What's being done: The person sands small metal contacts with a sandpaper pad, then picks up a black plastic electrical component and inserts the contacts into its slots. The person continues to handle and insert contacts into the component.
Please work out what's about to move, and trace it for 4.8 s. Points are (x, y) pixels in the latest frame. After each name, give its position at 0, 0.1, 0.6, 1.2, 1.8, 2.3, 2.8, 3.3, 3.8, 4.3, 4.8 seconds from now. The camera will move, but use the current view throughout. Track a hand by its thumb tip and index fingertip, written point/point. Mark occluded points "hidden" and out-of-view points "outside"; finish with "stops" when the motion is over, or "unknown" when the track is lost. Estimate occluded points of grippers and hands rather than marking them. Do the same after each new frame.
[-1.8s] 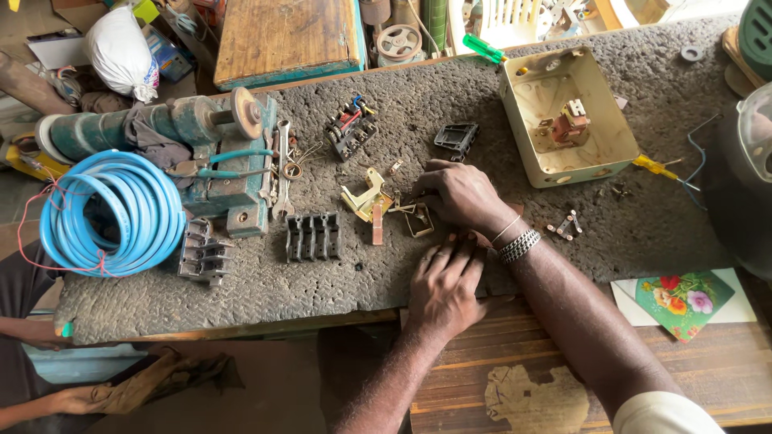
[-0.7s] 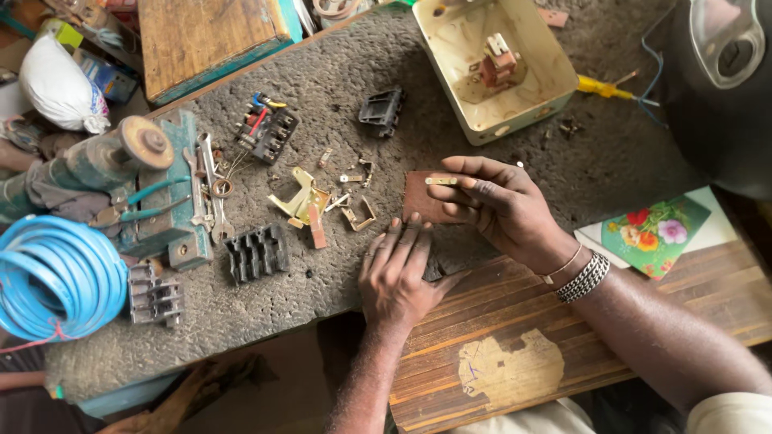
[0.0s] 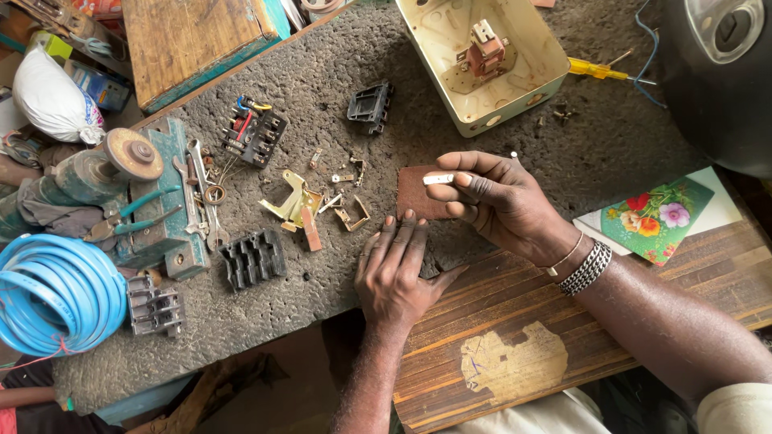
flat copper contact strip: (439, 178) (438, 180) (433, 189) (424, 204) (424, 204) (424, 204) hidden hidden hidden hidden hidden
left hand: (464, 267)/(420, 224) (465, 267)/(420, 224) (466, 266)/(420, 222) (469, 270)/(424, 224) (470, 271)/(424, 224) (467, 270)/(425, 224) (431, 251)/(427, 224) (471, 259)/(430, 224) (466, 268)/(429, 224) (475, 273)/(428, 224) (475, 271)/(429, 224)
right hand: (465, 172)/(445, 160) (464, 173)/(444, 161) (460, 211)/(435, 182) (448, 216)/(424, 174) (449, 199)/(430, 184) (458, 236)/(430, 164) (454, 278)/(422, 190) (449, 289)/(419, 194) (428, 267)/(405, 177) (450, 270)/(406, 178) (441, 259)/(404, 184)

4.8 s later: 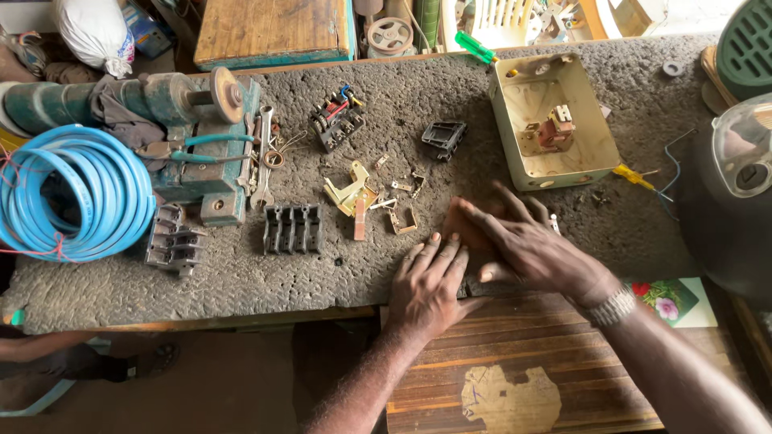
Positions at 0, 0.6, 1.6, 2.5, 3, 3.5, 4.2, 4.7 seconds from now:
flat copper contact strip: hidden (510, 227) (547, 213) (560, 220) (566, 224) stops
small bent metal contact: (416, 177) (416, 177) (416, 177) (416, 177) (447, 184) (482, 191) (530, 218) (486, 224)
left hand: (488, 305)/(459, 249) (491, 301)/(460, 249) (484, 295)/(455, 248) (491, 299)/(462, 246) (476, 285)/(459, 248) (488, 303)/(460, 250) stops
right hand: (476, 278)/(463, 202) (523, 227)/(516, 214) (577, 213)/(566, 198) (532, 225)/(525, 210) (411, 169)/(416, 167) (479, 192)/(474, 188) (546, 225)/(536, 218) (496, 238)/(491, 230)

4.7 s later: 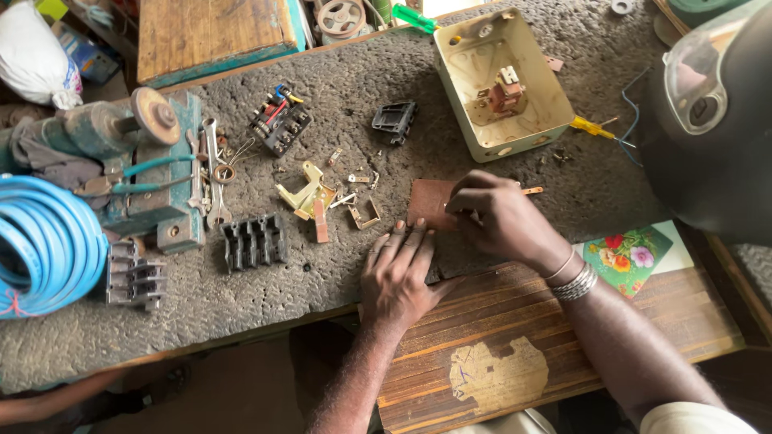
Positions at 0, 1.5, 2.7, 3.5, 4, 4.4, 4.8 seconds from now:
reddish-brown sandpaper square: (431, 204) (434, 200) (444, 200) (447, 199) (435, 198) (443, 204) (441, 212)
small bent metal contact: (449, 206) hidden (443, 222) (445, 221) (448, 226) (450, 231) (512, 214)
right hand: (460, 218)/(454, 212) (442, 222)/(447, 212) (449, 223)/(446, 215) (443, 224)/(450, 219) (434, 210)/(437, 203) (462, 232)/(464, 222) (527, 220)/(525, 197)

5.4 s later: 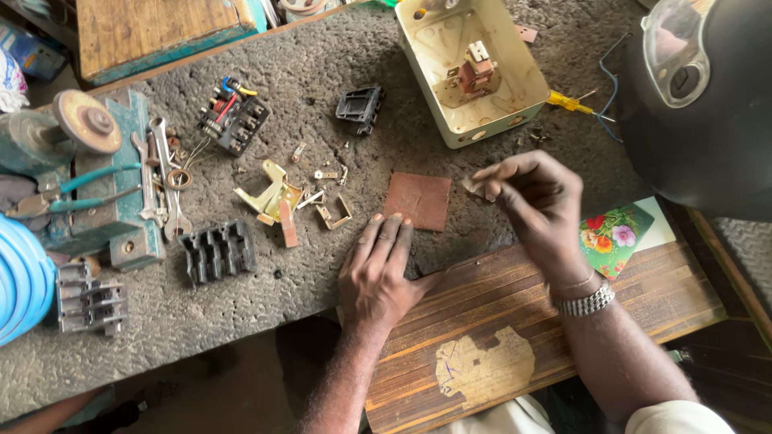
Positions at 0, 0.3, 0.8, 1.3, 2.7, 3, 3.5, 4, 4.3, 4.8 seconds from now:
small bent metal contact: (473, 186) (497, 188) hidden hidden hidden hidden hidden hidden hidden hidden
small silver-tipped metal contact: (326, 175) (326, 175) (326, 175) hidden (426, 207) (441, 214) (434, 234) hidden hidden hidden
left hand: (447, 276)/(403, 225) (449, 273)/(408, 223) (437, 259)/(410, 222) (429, 257)/(412, 224) (446, 273)/(406, 219) (450, 280)/(408, 223) (451, 279)/(406, 223) (447, 279)/(413, 213) (449, 279)/(413, 215) (423, 282)/(412, 213)
right hand: (494, 183)/(494, 174) (516, 156)/(510, 151) (339, 178)/(331, 171) (329, 163)/(312, 151) (444, 224)/(436, 214) (453, 232)/(445, 220) (462, 247)/(439, 234) (454, 218)/(432, 201) (435, 208)/(425, 197) (437, 212)/(422, 203)

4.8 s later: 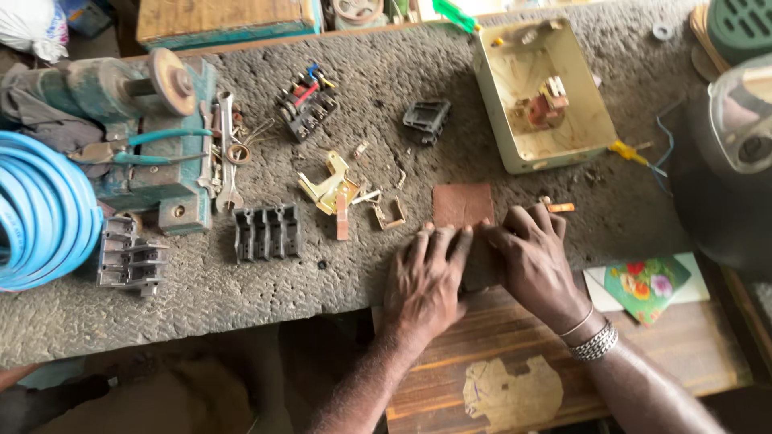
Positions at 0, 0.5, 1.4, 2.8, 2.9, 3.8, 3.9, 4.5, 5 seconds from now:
small tarnished metal contact: (375, 195) (375, 195) (375, 195) (375, 195) (375, 195) (375, 195) (375, 195) (403, 168) (487, 196)
left hand: (456, 298)/(460, 228) (469, 306)/(460, 235) (460, 294)/(457, 228) (464, 295)/(456, 230) (464, 293)/(454, 228) (477, 294)/(461, 229) stops
right hand: (488, 230)/(475, 219) (482, 233)/(477, 213) (482, 226)/(474, 215) (549, 213)/(532, 205) (545, 215)/(526, 209) (492, 208)/(487, 194) (449, 199)/(443, 187) (407, 167)/(403, 164) (508, 188)/(489, 177)

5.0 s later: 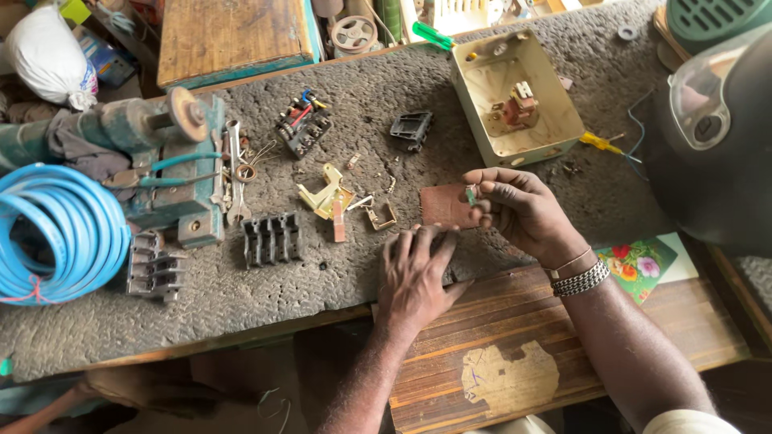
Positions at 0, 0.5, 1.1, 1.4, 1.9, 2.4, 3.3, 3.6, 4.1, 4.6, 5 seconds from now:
small tarnished metal contact: (472, 194) (507, 202) (481, 207) (471, 209) (456, 212) (461, 210) hidden hidden hidden hidden hidden
left hand: (471, 288)/(451, 230) (467, 290)/(450, 231) (469, 287)/(452, 229) (471, 285)/(452, 229) (472, 287)/(452, 228) (470, 286)/(452, 230) (471, 289)/(452, 233) (472, 287)/(445, 236) (475, 285)/(438, 248) stops
right hand: (489, 185)/(472, 176) (516, 216)/(499, 189) (470, 221)/(464, 211) (467, 221)/(458, 208) (463, 217)/(458, 201) (465, 217)/(464, 208) (454, 212)/(458, 205) (475, 211)/(452, 199) (462, 214)/(449, 203) (463, 211)/(454, 202) (482, 224)/(454, 193)

